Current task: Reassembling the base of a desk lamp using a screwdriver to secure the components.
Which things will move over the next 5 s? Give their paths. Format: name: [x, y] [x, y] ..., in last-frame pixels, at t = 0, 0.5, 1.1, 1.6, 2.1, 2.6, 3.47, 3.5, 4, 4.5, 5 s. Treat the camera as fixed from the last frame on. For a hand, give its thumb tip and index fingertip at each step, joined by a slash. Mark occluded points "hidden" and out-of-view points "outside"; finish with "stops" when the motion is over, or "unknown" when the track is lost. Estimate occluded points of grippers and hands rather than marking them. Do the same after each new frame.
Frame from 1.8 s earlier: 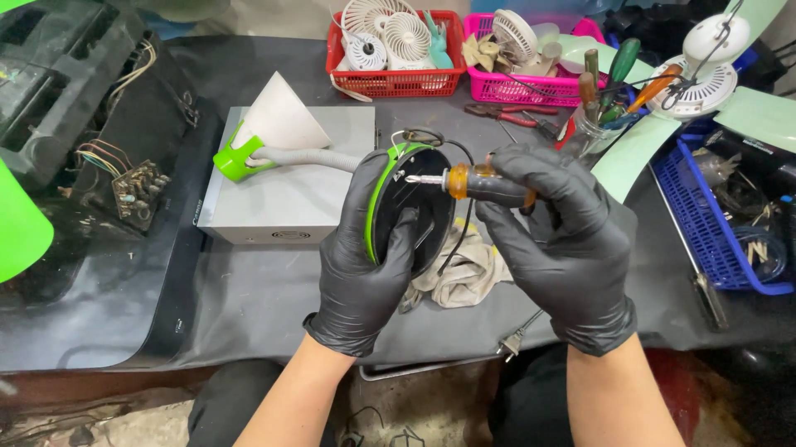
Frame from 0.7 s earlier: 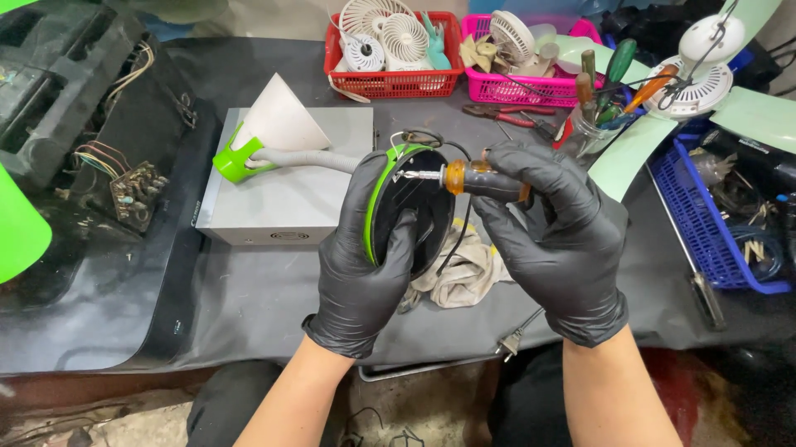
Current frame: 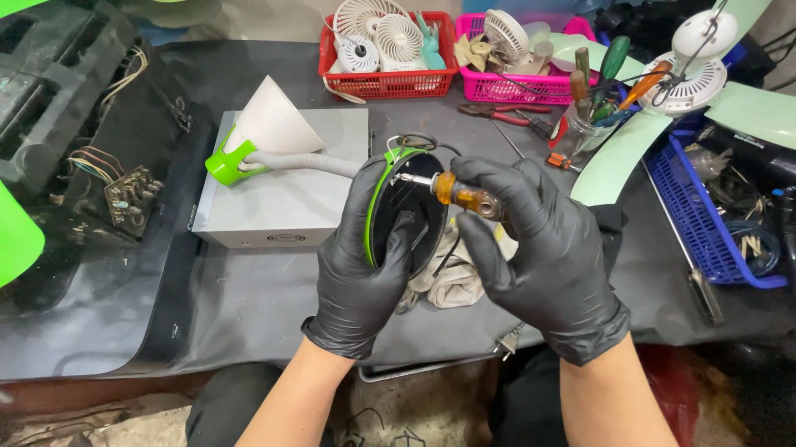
stubby amber and black screwdriver: [459, 194] [456, 190] [474, 200] [474, 205] [465, 198] [462, 195] [456, 188] [455, 190] [453, 194] [449, 194] [455, 192]
small silver screw: [394, 179] [386, 176] [411, 188] [411, 189] [400, 183] [396, 182] [389, 179] [388, 179] [389, 177] [385, 177] [391, 179]
left hand: [397, 224]/[375, 169] [392, 222]/[369, 166] [409, 232]/[397, 178] [409, 233]/[398, 179] [400, 226]/[390, 173] [396, 224]/[381, 170] [393, 219]/[375, 166] [393, 218]/[376, 166] [393, 220]/[374, 165] [389, 219]/[371, 166] [395, 222]/[379, 167]
right hand: [463, 213]/[468, 171] [449, 217]/[482, 173] [467, 200]/[492, 185] [466, 206]/[490, 200] [472, 203]/[484, 183] [469, 207]/[480, 182] [471, 213]/[471, 166] [468, 220]/[469, 165] [466, 225]/[466, 173] [460, 213]/[463, 174] [468, 200]/[470, 175]

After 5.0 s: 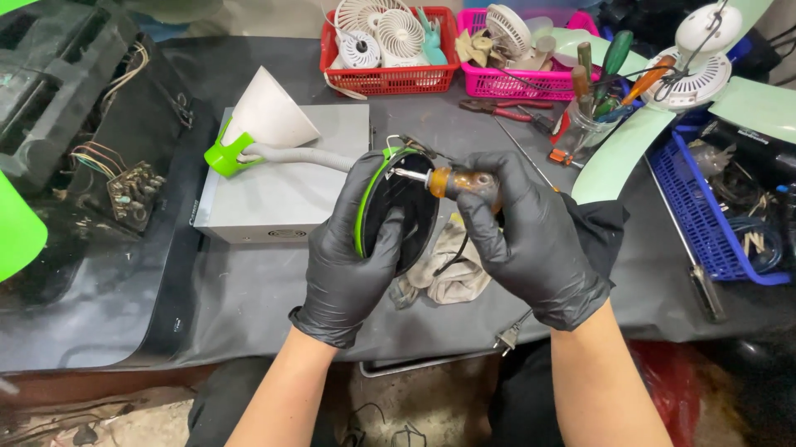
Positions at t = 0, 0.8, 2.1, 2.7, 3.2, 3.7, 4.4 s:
green and white desk lamp: [392, 201] [409, 209] [399, 203] [403, 204] [397, 198] [394, 198] [388, 197]
small silver screw: [389, 173] [411, 184] [399, 176] [406, 178] [397, 170] [394, 171] [387, 168]
left hand: [393, 215]/[376, 160] [408, 224]/[396, 173] [400, 220]/[383, 166] [400, 223]/[388, 168] [397, 211]/[379, 157] [396, 212]/[381, 161] [391, 210]/[373, 157]
right hand: [466, 194]/[468, 169] [476, 194]/[479, 195] [472, 188]/[476, 155] [479, 178]/[472, 167] [478, 167]/[475, 146] [466, 181]/[469, 157] [450, 217]/[454, 175]

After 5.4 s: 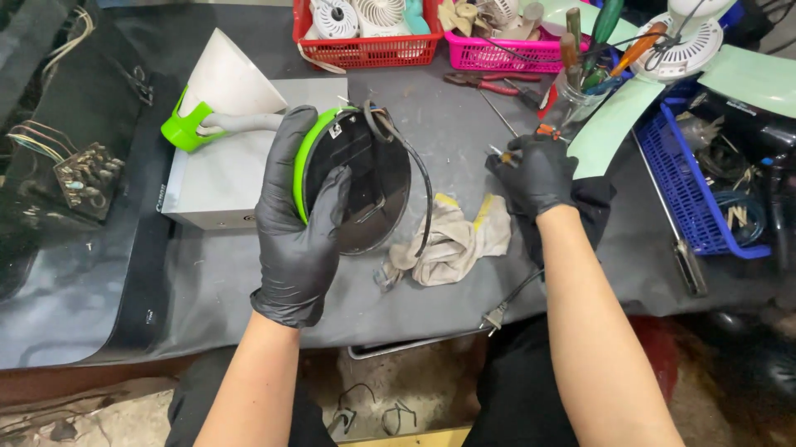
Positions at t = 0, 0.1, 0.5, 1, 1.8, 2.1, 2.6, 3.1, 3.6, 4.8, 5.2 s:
small silver screw: hidden hidden hidden [453, 165] [417, 189] [419, 183] hidden hidden hidden hidden hidden
left hand: [338, 176]/[308, 122] [336, 176]/[308, 120] [320, 175]/[296, 110] [313, 168]/[295, 105] [299, 166]/[272, 107] [316, 172]/[286, 111] [318, 176]/[283, 119] [318, 177]/[286, 120] [353, 186]/[284, 121] [360, 197]/[284, 143] [366, 194]/[296, 146]
right hand: [491, 160]/[512, 149] [479, 162]/[477, 141] [448, 163]/[444, 161] [457, 175]/[466, 160] [421, 192]/[422, 186] [420, 184]/[422, 184] [431, 180]/[431, 180] [428, 186]/[426, 180] [428, 188]/[435, 182] [426, 178]/[430, 179] [429, 175]/[436, 178]

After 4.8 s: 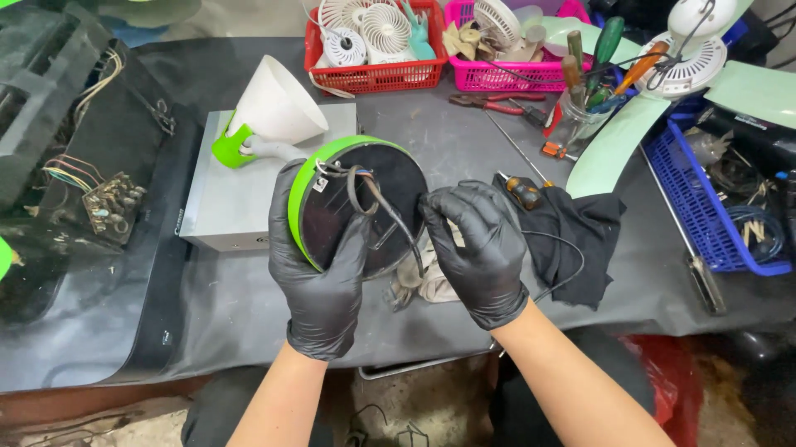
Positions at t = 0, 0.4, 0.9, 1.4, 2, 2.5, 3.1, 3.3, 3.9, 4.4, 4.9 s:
green and white desk lamp: [356, 199] [362, 202] [360, 201] [356, 198] [341, 193] [337, 194] [330, 189] [335, 189] [336, 191] [344, 192] [360, 199]
stubby amber and black screwdriver: [521, 190] [521, 190] [521, 190] [521, 190] [521, 190] [523, 186] [504, 207] [481, 216] [472, 215] [475, 218] [486, 214]
left hand: [364, 221]/[292, 172] [370, 217]/[304, 174] [369, 218]/[300, 174] [361, 217]/[291, 171] [347, 206]/[272, 166] [345, 203]/[266, 166] [337, 199]/[252, 158] [341, 202]/[256, 160] [344, 200]/[263, 161] [352, 202]/[272, 167] [368, 215]/[290, 174]
right hand: [428, 202]/[431, 202] [431, 198]/[438, 202] [431, 201]/[435, 199] [431, 201]/[437, 198] [540, 152]/[533, 149] [515, 195]/[524, 189] [499, 225]/[507, 190] [477, 232]/[485, 201] [471, 228]/[476, 198] [474, 226]/[482, 196] [494, 222]/[494, 192]

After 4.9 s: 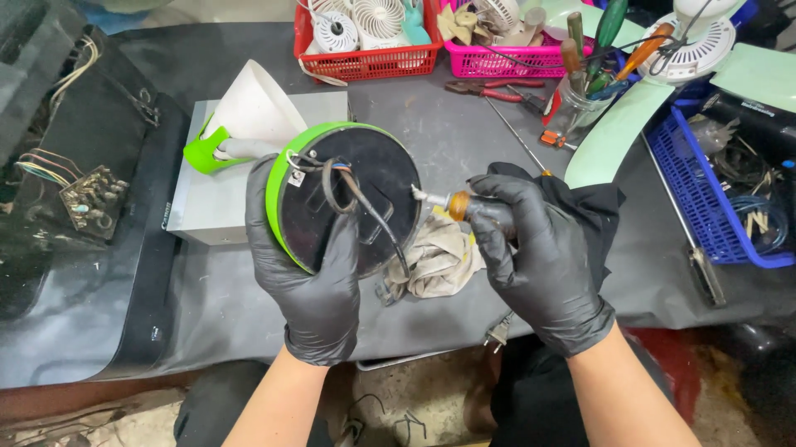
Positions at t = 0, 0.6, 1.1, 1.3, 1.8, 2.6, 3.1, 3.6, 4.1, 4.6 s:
stubby amber and black screwdriver: [473, 210] [487, 203] [484, 204] [481, 203] [481, 203] [481, 203] [480, 204] [475, 206] [465, 207] [468, 204]
left hand: [349, 210]/[264, 168] [345, 205]/[263, 166] [342, 205]/[258, 165] [343, 202]/[260, 165] [345, 206]/[262, 167] [343, 204]/[259, 164] [344, 206]/[261, 167] [352, 208]/[273, 171] [350, 207]/[274, 171] [358, 209]/[282, 172]
right hand: [483, 218]/[483, 185] [493, 212]/[521, 185] [494, 217]/[525, 191] [487, 218]/[521, 190] [488, 216]/[523, 190] [489, 215]/[527, 189] [488, 216]/[523, 192] [478, 213]/[480, 183] [463, 221]/[469, 177] [473, 205]/[471, 185]

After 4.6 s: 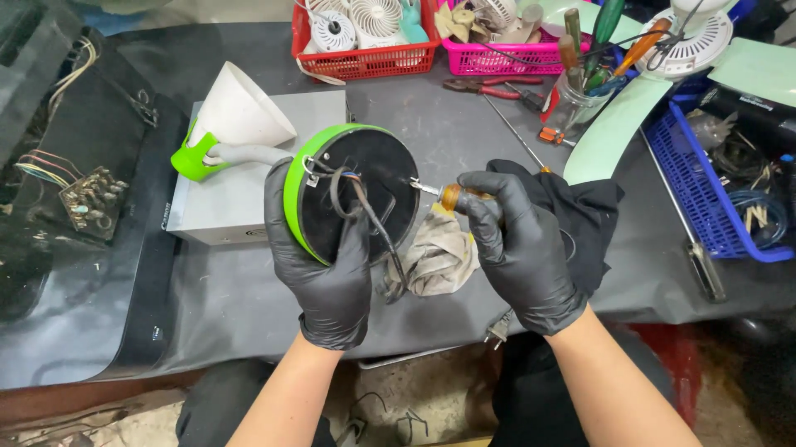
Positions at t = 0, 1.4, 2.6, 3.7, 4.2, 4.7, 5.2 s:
stubby amber and black screwdriver: [465, 201] [473, 199] [456, 205] [459, 196] [459, 196] [455, 198] [449, 200]
left hand: [357, 208]/[281, 172] [342, 209]/[259, 171] [350, 207]/[266, 177] [358, 206]/[288, 177] [353, 204]/[277, 176] stops
right hand: [471, 202]/[469, 183] [492, 198]/[478, 183] [453, 223]/[467, 192] [463, 211]/[461, 184] [462, 209]/[456, 177] [457, 219]/[455, 180] [456, 204]/[449, 185]

